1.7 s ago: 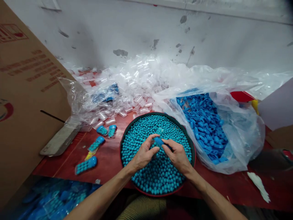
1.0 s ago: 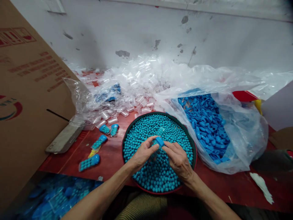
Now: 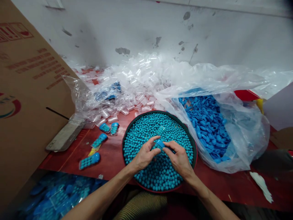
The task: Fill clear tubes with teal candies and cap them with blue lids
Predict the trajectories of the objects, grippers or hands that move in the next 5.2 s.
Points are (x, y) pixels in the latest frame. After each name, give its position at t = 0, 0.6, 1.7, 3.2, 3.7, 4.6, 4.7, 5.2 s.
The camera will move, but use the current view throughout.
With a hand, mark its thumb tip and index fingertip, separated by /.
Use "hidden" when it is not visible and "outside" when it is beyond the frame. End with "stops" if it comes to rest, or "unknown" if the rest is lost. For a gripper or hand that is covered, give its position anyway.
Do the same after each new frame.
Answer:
clear tube of teal candies: (157, 149) (157, 151) (157, 151) (103, 146) stops
blue lid: (160, 144) (160, 146) (158, 144) (106, 140) stops
clear tube of teal candies: (161, 130) (161, 130) (161, 130) (160, 130) (161, 139) (159, 147) stops
left hand: (161, 150)/(161, 138) (163, 149)/(163, 142) (164, 147)/(163, 141) (160, 133)/(159, 124) (165, 140)/(163, 137) (163, 146)/(163, 143) (164, 147)/(164, 143) (164, 149)/(165, 140)
right hand: (165, 149)/(161, 145) (166, 151)/(161, 148) (156, 165)/(160, 139) (161, 133)/(161, 127) (210, 141)/(198, 136) (168, 147)/(163, 141) (169, 145)/(163, 140) (167, 146)/(162, 145)

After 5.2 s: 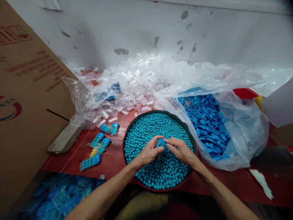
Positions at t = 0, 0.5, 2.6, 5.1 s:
translucent plastic bag of blue lids: (217, 120) (217, 120) (217, 120) (212, 112)
left hand: (164, 148)/(164, 140) (161, 145)/(160, 140) (157, 124)/(156, 118) (175, 105)/(172, 97)
right hand: (167, 145)/(162, 144) (165, 148)/(162, 139) (195, 122)/(191, 118) unknown

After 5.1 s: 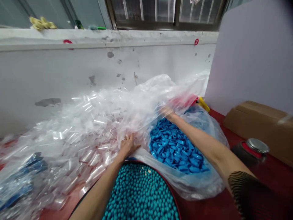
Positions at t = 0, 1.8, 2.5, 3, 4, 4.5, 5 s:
translucent plastic bag of blue lids: (178, 133) (171, 152) (171, 152) (160, 140) (181, 131) stops
left hand: (139, 143)/(133, 133) outside outside outside outside (91, 163)/(96, 162) (91, 155)/(99, 153)

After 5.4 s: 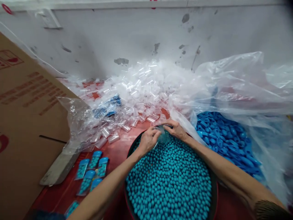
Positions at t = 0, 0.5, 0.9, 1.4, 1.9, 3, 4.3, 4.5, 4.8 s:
handful of clear tubes: (160, 134) (160, 151) (160, 170) (158, 162) (166, 185) (165, 177) stops
left hand: (161, 133)/(162, 134) (162, 156)/(164, 156) (162, 170)/(159, 157) (162, 185)/(164, 176) (167, 199)/(168, 178) (169, 194)/(166, 179) (162, 190)/(164, 174) stops
right hand: (164, 128)/(161, 126) (166, 155)/(159, 144) (163, 176)/(162, 172) (167, 147)/(164, 144) (172, 187)/(166, 190) (151, 158)/(151, 151) (155, 137)/(152, 131) (158, 140)/(156, 135) (157, 139)/(155, 136)

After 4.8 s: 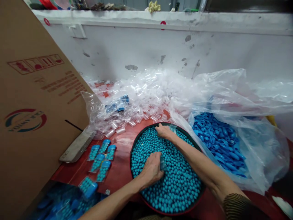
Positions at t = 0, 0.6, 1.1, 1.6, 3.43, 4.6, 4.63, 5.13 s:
handful of clear tubes: (162, 161) (162, 157) (166, 158) (165, 156) (166, 152) stops
left hand: (160, 170)/(163, 159) (161, 167)/(162, 152) (165, 166)/(166, 151) (164, 164)/(167, 147) (167, 160)/(163, 144) (176, 161)/(167, 141) (176, 161)/(167, 141) (173, 159)/(164, 138)
right hand: (158, 133)/(157, 131) (166, 151)/(163, 153) (172, 155)/(169, 154) (152, 205)/(150, 201) (182, 137)/(170, 137) (173, 133)/(170, 138) (174, 132)/(170, 138) (175, 136)/(169, 134)

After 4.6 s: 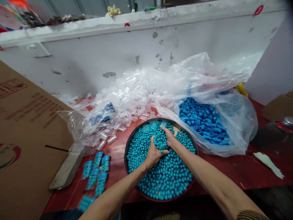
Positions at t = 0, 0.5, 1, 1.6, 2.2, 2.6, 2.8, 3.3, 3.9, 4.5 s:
handful of clear tubes: (159, 144) (158, 145) (156, 150) (158, 150) (158, 151) (156, 153) (156, 154) (157, 159) stops
handful of blue lids: hidden hidden hidden hidden (186, 118) (183, 120) (172, 135) (168, 133) (168, 135) (168, 135)
blue lid: hidden hidden hidden hidden hidden hidden hidden hidden (158, 153) (166, 157)
left hand: (168, 151)/(157, 136) (165, 150)/(154, 134) (164, 160)/(152, 138) (156, 157)/(156, 153) (156, 159)/(157, 155) (155, 159)/(155, 156) (157, 160)/(156, 157) (159, 161)/(159, 155) stops
right hand: (162, 126)/(160, 132) (162, 129)/(156, 129) (157, 143)/(153, 139) (191, 120)/(194, 117) (188, 123)/(185, 116) (185, 125)/(181, 121) (179, 139)/(170, 131) (172, 141)/(170, 140) (162, 155)/(156, 151) (169, 157)/(165, 155)

